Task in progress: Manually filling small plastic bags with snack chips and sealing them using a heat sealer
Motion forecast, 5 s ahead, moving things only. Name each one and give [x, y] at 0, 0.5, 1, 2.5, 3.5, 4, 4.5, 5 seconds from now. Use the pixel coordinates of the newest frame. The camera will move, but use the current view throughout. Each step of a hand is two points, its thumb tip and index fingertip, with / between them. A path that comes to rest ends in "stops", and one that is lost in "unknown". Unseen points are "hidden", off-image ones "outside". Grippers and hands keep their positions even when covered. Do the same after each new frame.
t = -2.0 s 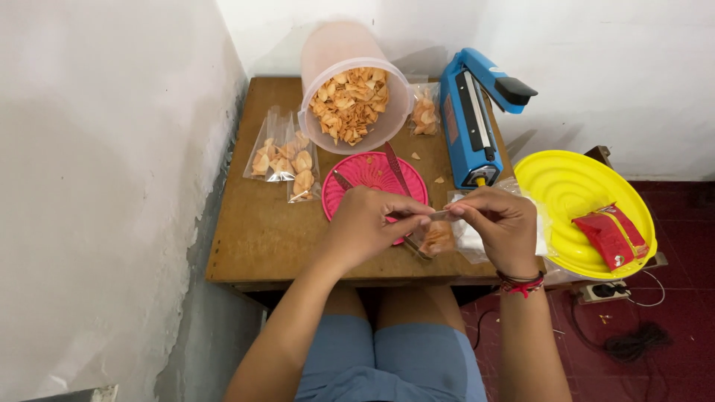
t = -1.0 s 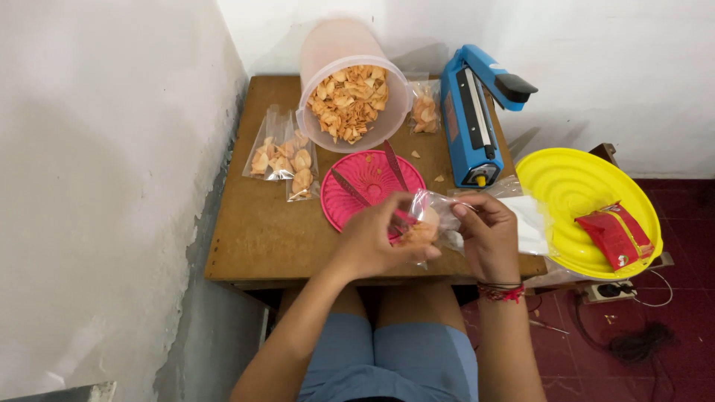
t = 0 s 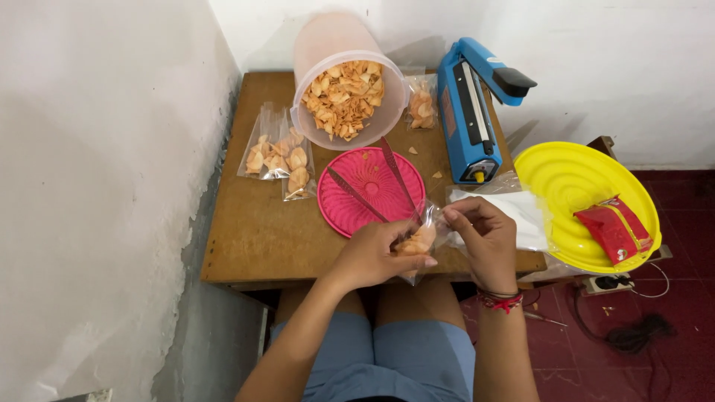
small clear bag of chips: [420, 239] [431, 212] [437, 141] [425, 123] stops
small clear bag of chips: [297, 173] [297, 173] [297, 173] [261, 140] [427, 205] [433, 226] [432, 233] [430, 242]
left hand: [433, 269]/[420, 247] [395, 223]/[391, 190] [284, 153]/[259, 146] [272, 156]/[247, 147] [422, 225]/[414, 201] [438, 253]/[426, 235] [444, 264]/[430, 242] [447, 267]/[430, 248]
right hand: [445, 211]/[447, 209] [463, 197]/[463, 199] [456, 116]/[442, 108] [437, 88]/[438, 83] [432, 209]/[431, 185] [458, 207]/[456, 207] [453, 213]/[452, 210] [447, 223]/[449, 223]

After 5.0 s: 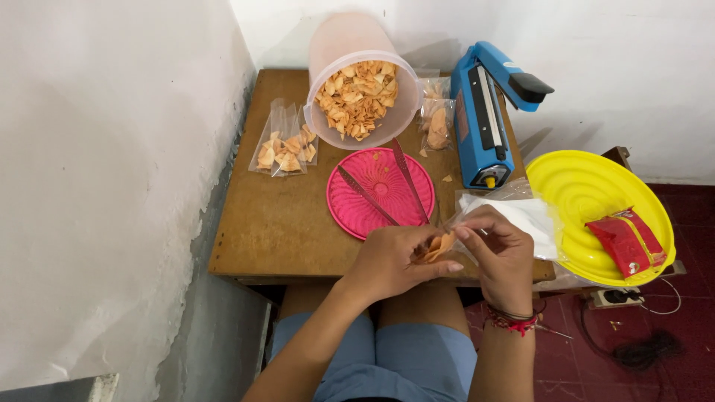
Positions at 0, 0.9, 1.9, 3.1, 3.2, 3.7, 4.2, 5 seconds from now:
small clear bag of chips: [439, 245] [427, 255] [433, 268] [433, 211] [452, 211] [551, 155] [540, 132] [526, 101]
blue heat sealer: [485, 114] [485, 114] [485, 114] [485, 114] [485, 114] [485, 114] [491, 87] [488, 109]
left hand: [456, 271]/[439, 251] [439, 231]/[439, 221] [431, 229]/[436, 224] [399, 189]/[412, 178] [391, 186]/[407, 172] [462, 111]/[486, 84] [568, 138]/[570, 81] [533, 188]/[548, 128]
right hand: [457, 226]/[460, 227] [458, 224]/[456, 221] [464, 224]/[461, 221] [446, 230]/[445, 219] [469, 228]/[468, 219] [573, 153]/[567, 149] [548, 95]/[545, 95] [537, 97]/[535, 93]

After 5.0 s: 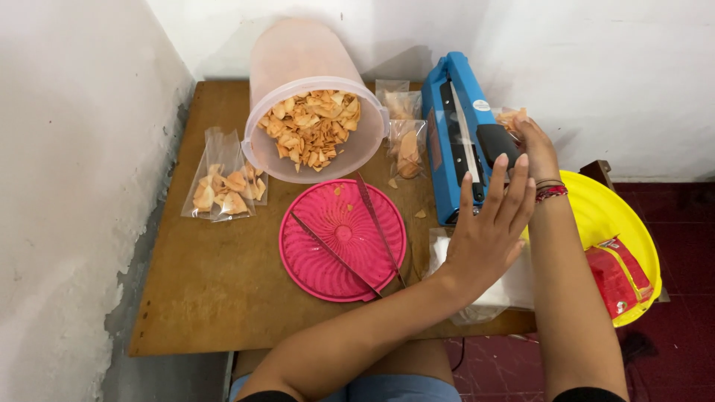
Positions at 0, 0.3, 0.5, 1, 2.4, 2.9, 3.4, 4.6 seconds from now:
left hand: [514, 237]/[533, 178] [515, 234]/[532, 179] [510, 239]/[527, 184] [500, 226]/[517, 191] [500, 253]/[506, 207] [497, 254]/[500, 218] stops
right hand: [515, 118]/[513, 112] [506, 119]/[505, 112] [510, 117]/[507, 112] [514, 117]/[510, 116] [511, 117]/[511, 127] [518, 112]/[513, 129] [531, 113]/[517, 133] [533, 125]/[515, 128]

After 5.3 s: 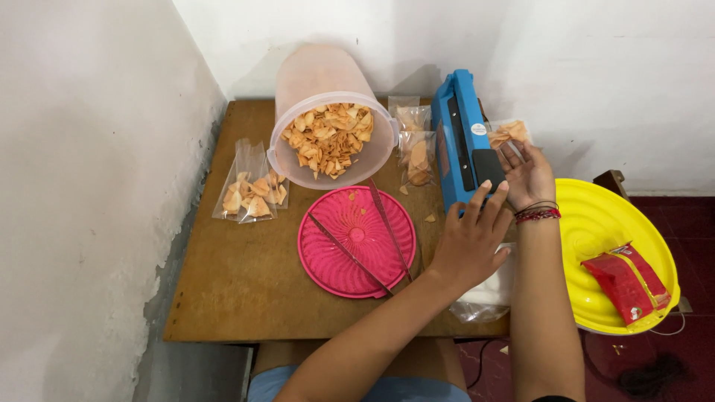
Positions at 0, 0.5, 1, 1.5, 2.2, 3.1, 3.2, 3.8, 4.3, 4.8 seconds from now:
small clear bag of chips: [505, 135] [507, 134] [519, 133] [515, 134] [514, 135] [513, 145] [514, 156] [517, 218] [433, 299] [402, 367]
left hand: [506, 246]/[501, 218] [515, 247]/[510, 211] [501, 183]/[508, 144] [460, 147]/[444, 154] [455, 145]/[457, 153] [464, 148]/[465, 157] [463, 155]/[461, 165] [452, 238]/[463, 233] [412, 287]/[407, 280] [403, 346]/[401, 337]
right hand: [528, 138]/[519, 137] [522, 144]/[515, 141] [515, 145]/[511, 144] [519, 142]/[513, 143] [515, 144]/[516, 146] [521, 142]/[513, 144] [525, 139]/[514, 145] [545, 203]/[547, 207] [470, 296]/[464, 285] [422, 320]/[421, 316]

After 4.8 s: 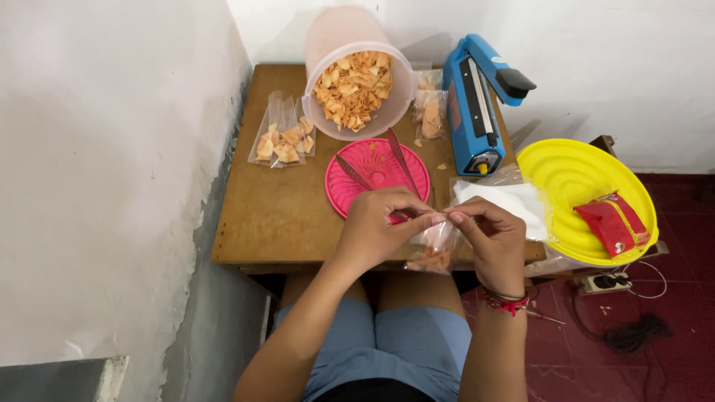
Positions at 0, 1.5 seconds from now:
left hand: [438, 221]/[437, 215] [424, 217]/[428, 208]

